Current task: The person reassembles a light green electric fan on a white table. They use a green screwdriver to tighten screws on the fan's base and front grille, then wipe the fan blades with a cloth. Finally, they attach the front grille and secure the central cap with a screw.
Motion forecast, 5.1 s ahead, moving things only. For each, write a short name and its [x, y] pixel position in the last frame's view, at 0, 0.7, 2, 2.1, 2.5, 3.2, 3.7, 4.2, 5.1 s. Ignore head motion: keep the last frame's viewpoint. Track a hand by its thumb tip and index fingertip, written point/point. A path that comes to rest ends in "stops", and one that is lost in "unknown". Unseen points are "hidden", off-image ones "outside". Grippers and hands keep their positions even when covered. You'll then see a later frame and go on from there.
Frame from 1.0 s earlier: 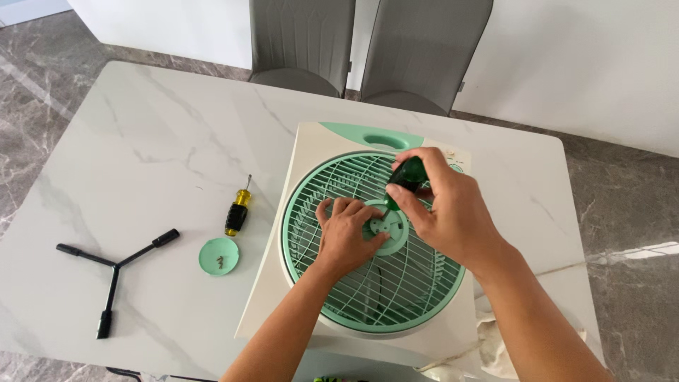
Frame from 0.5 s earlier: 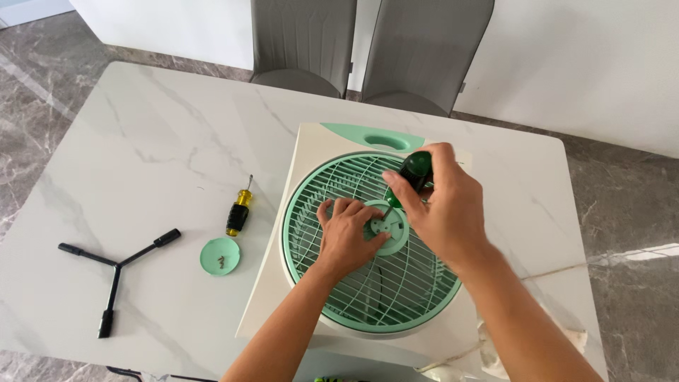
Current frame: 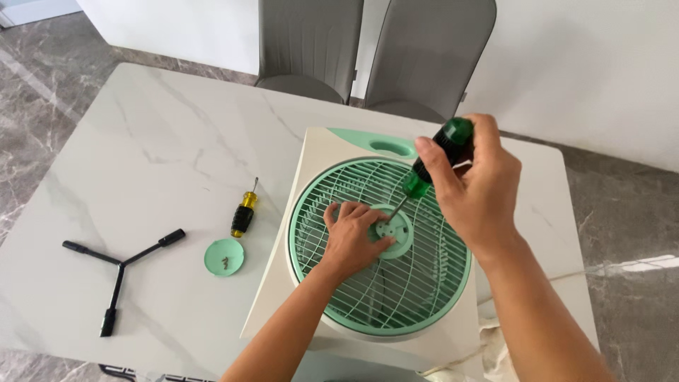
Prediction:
green and black screwdriver: [426, 172] [276, 194] [400, 172] [443, 176] [495, 204] [496, 208] [478, 205] [446, 201] [433, 196]
small metal screw: hidden hidden [312, 206] [352, 214] [397, 230] [398, 230] [400, 231] [395, 231] hidden
left hand: [393, 243]/[387, 219] [231, 257]/[236, 256] [308, 212]/[307, 208] [349, 218]/[348, 213] [395, 236]/[394, 231] stops
right hand: [424, 139]/[448, 136] [281, 171]/[293, 164] [419, 147]/[431, 147] [469, 154]/[481, 154] [520, 187]/[536, 181] [519, 189]/[533, 185] [488, 189]/[503, 177] [444, 188]/[461, 172] [444, 195]/[438, 152]

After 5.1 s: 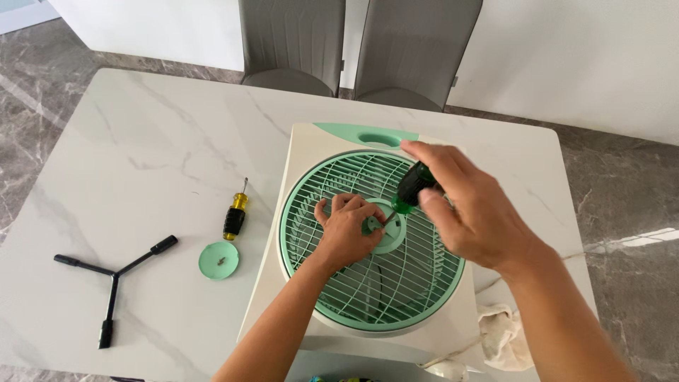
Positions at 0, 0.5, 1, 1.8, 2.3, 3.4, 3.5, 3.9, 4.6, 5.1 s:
left hand: [382, 236]/[382, 224] [384, 233]/[382, 225] [401, 222]/[391, 209] [382, 237]/[386, 216] stops
right hand: [421, 191]/[410, 148] [407, 171]/[418, 127] [395, 179]/[415, 160] [399, 208]/[381, 172] [396, 184]/[403, 143] [392, 190]/[422, 176] [392, 184]/[404, 150] [396, 195]/[409, 160] [396, 188]/[422, 172] [406, 207]/[398, 164]

